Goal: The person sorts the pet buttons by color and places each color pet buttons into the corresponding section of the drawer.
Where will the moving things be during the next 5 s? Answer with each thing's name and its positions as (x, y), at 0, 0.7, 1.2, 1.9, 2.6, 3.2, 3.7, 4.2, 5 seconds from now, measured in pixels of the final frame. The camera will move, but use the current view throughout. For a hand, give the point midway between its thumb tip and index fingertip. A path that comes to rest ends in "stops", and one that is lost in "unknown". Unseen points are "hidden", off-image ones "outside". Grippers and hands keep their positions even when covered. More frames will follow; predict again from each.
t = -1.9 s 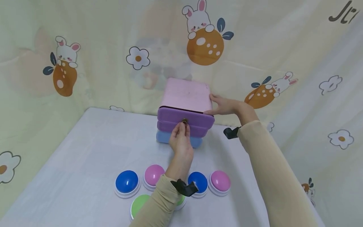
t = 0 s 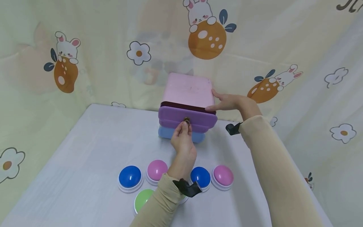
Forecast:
purple drawer with metal ring pull: (188, 116) (189, 117) (188, 118) (189, 120) (188, 122) (188, 124) stops
left hand: (191, 121) (193, 123) (191, 124) (192, 126) (191, 130) (191, 133) (190, 135) stops

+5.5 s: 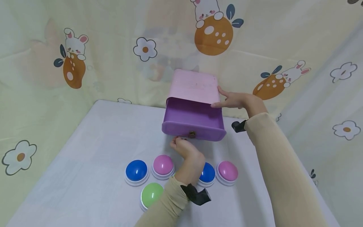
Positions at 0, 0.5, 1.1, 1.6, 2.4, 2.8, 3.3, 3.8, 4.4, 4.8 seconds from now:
pink pet button: (227, 172) (227, 172) (227, 172) (227, 172) (228, 171) (231, 174) (235, 178) (240, 176) (239, 168) (236, 162)
left hand: (187, 137) (205, 144) (255, 174) (247, 178) (242, 177) (244, 180) (249, 187) (253, 186) (251, 178) (249, 170)

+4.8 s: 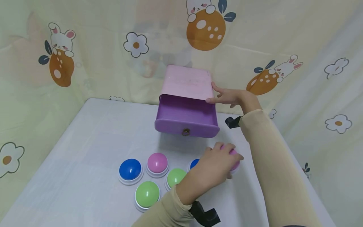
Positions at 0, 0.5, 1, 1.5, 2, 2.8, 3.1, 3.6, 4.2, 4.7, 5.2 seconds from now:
pink pet button: (228, 160) (222, 151) (210, 140) (195, 119) (183, 107) (177, 109) (177, 112) (177, 115) (176, 116) stops
left hand: (242, 166) (235, 157) (226, 146) (209, 122) (197, 109) (190, 107) (190, 110) (190, 112) (190, 116) (191, 117) (188, 105)

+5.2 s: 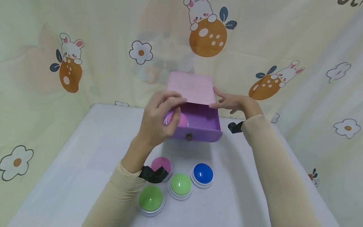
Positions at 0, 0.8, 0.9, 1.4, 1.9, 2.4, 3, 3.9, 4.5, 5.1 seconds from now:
pink pet button: (161, 168) (161, 168) (161, 168) (161, 168) (161, 169) (161, 169) (162, 169) (168, 167) (175, 169) (181, 167)
left hand: (191, 109) (182, 168) (178, 169) (174, 171) (173, 172) (172, 172) (174, 171) (180, 170) (187, 172) (194, 170)

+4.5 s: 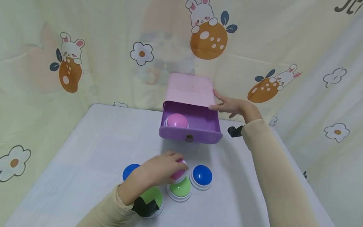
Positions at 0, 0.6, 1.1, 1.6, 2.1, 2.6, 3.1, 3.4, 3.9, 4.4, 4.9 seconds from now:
pink pet button: (177, 170) (183, 168) (194, 162) (201, 156) (205, 136) (206, 120) (207, 118) (207, 120) (206, 124) stops
left hand: (187, 174) (194, 171) (205, 165) (211, 162) (216, 143) (215, 124) (219, 122) (217, 121) (219, 123) (216, 128) (216, 125)

